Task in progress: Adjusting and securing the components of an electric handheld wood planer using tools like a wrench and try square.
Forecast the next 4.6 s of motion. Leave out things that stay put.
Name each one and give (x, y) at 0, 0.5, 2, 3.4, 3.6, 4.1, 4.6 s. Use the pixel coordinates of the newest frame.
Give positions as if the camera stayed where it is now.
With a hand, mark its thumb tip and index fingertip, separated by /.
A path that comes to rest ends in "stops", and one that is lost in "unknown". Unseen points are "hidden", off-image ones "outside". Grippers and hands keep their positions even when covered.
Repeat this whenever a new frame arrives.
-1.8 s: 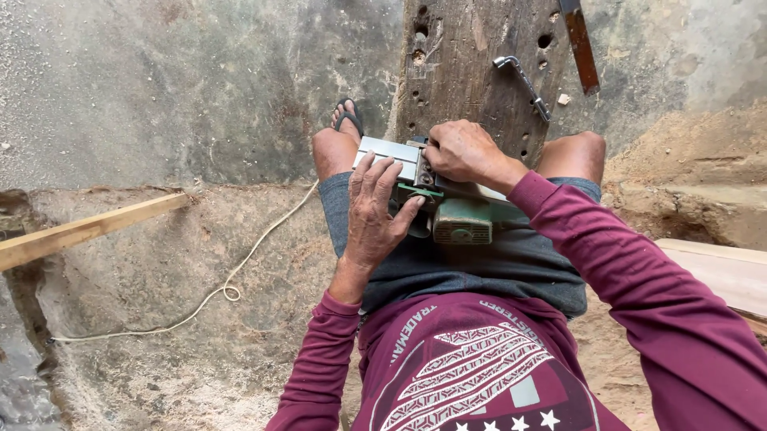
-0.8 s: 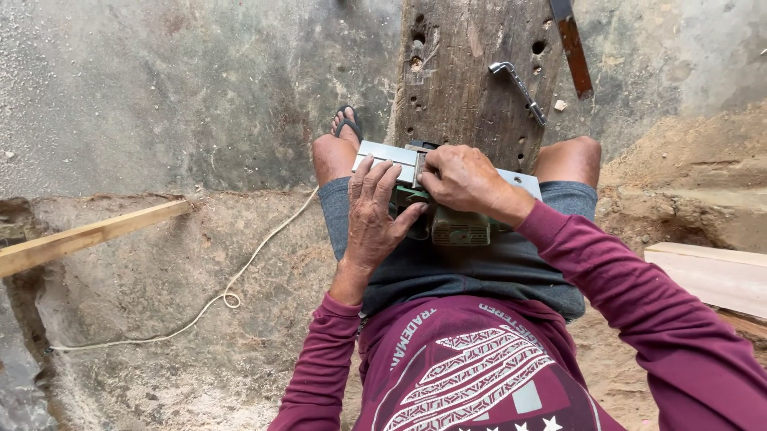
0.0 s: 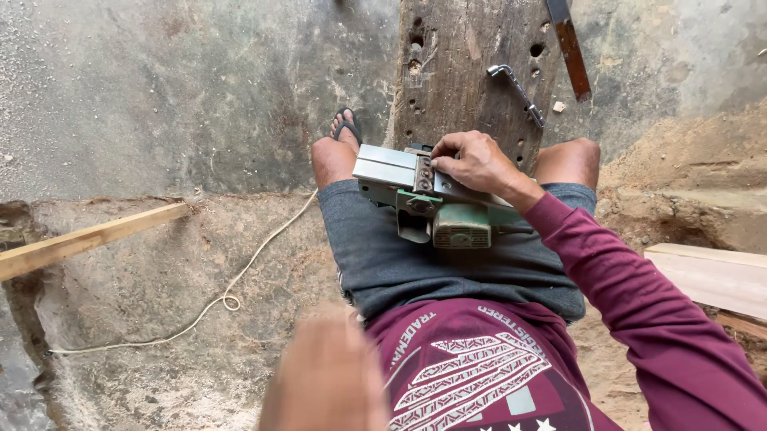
try square with black handle and rusty blade: (566, 29) (566, 29) hidden (505, 180) (506, 171) (481, 175) (473, 159)
left hand: (348, 118)/(354, 139) (388, 190)/(369, 173) (416, 216)/(409, 182) (421, 218)/(416, 190) stops

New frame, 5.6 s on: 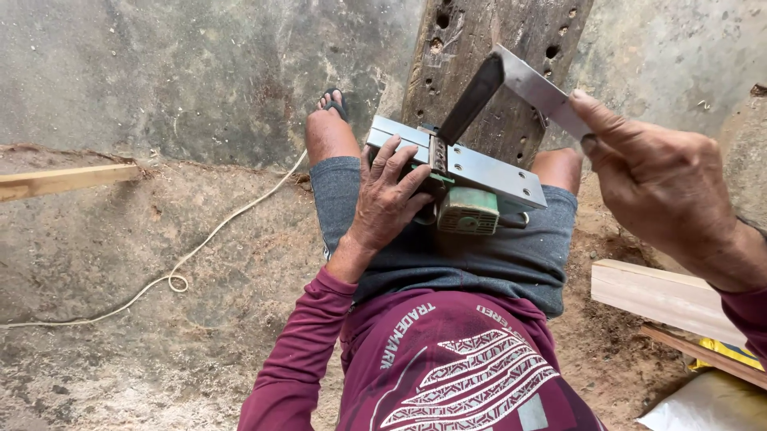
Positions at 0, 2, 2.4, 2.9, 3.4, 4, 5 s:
try square with black handle and rusty blade: (560, 107) (697, 122) (597, 167) (566, 167) (570, 173) (570, 174) (569, 199)
left hand: (426, 200)/(427, 169) (427, 196)/(435, 153) (426, 193)/(433, 156) (422, 185)/(435, 150) (423, 185)/(435, 149) (422, 182)/(434, 148) (423, 183)/(428, 145)
right hand: (589, 147)/(573, 105) outside (482, 109)/(463, 85) (470, 133)/(455, 107) (470, 134)/(453, 110) (470, 131)/(458, 109) (475, 159)/(449, 132)

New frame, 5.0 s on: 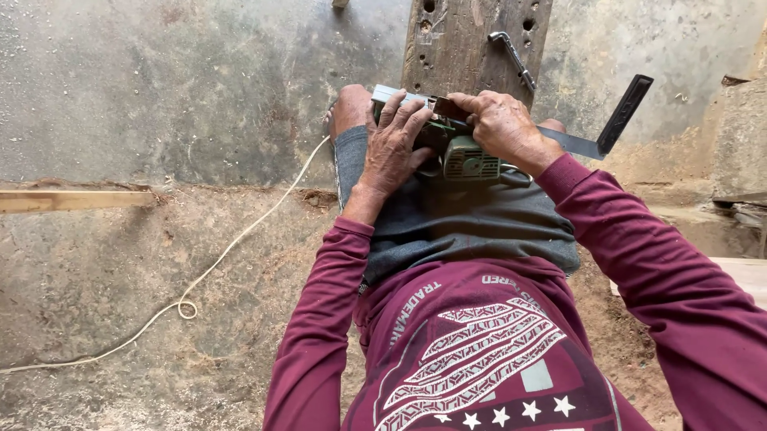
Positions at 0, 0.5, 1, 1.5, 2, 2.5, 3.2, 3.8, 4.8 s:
green electric wood planer: (458, 135) (447, 134) (448, 139) (448, 145) (457, 142) (451, 144) (453, 144) (453, 141) (453, 162)
try square with black handle and rusty blade: (562, 140) (562, 142) (598, 129) (598, 136) (543, 140) (541, 144) (570, 151) (561, 145) (575, 75)
left hand: (427, 155)/(429, 111) (429, 153)/(420, 98) (434, 153)/(423, 96) (434, 157)/(425, 99) (424, 157)/(432, 122) (421, 159)/(426, 125) (428, 159)/(435, 123) (427, 158)/(429, 120) (427, 152)/(423, 113)
right hand: (472, 118)/(447, 98) (469, 120)/(444, 101) (470, 124)/(447, 104) (469, 128)/(446, 108) (472, 124)/(450, 102) (467, 128)/(442, 108) (468, 125)/(447, 107) (467, 123)/(445, 105) (505, 59)/(481, 65)

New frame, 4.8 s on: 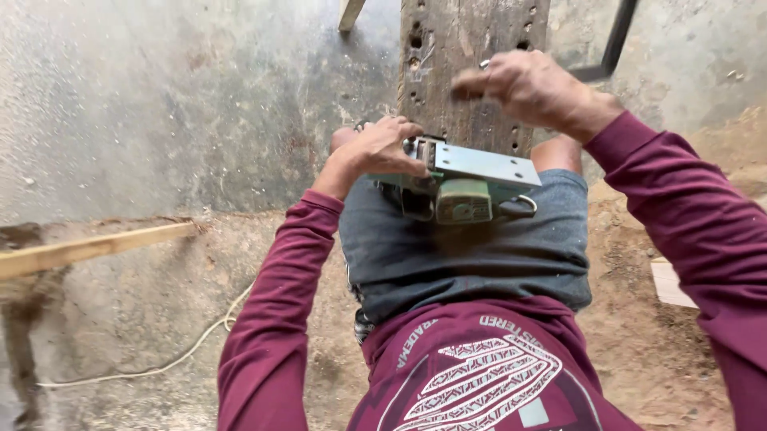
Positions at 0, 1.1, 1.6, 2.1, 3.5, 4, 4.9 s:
green electric wood planer: (453, 178) (450, 182) (449, 187) (445, 195) (445, 181) (448, 187) (449, 194)
try square with black handle and rusty blade: (581, 74) (499, 42) stops
L-shaped metal socket wrench: (487, 63) (487, 63) (487, 63) (487, 63) (505, 104) (443, 152) (436, 162)
left hand: (422, 173)/(419, 128) (406, 190)/(410, 151) (403, 193)/(407, 153) (416, 206)/(414, 175) (420, 204)/(398, 158) (416, 159)/(415, 145) (428, 174)/(425, 166)
right hand: (497, 68)/(472, 75) (474, 169)/(468, 152) (468, 171)/(461, 158) (429, 176)/(423, 169) (505, 118)/(508, 109) (461, 161)/(450, 149) (450, 176)/(450, 170)

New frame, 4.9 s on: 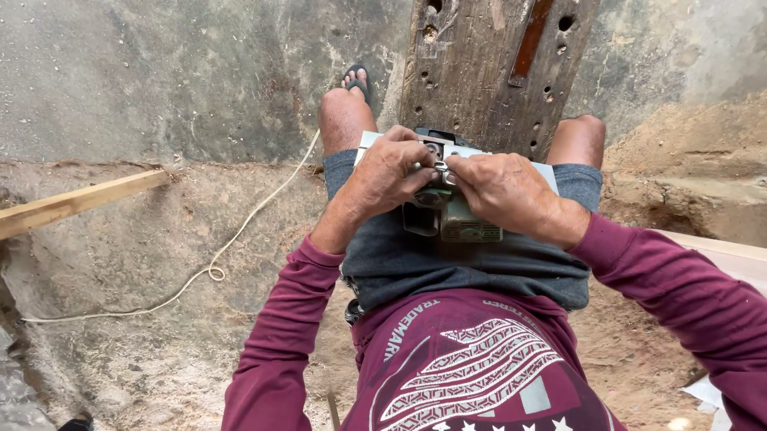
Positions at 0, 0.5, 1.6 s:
L-shaped metal socket wrench: (443, 169) (446, 151) (445, 141)
left hand: (433, 175)/(429, 166) (433, 157)/(428, 149) (431, 143)/(428, 139)
right hand: (456, 181)/(456, 172) (454, 162)/(453, 153) (448, 149)/(455, 152)

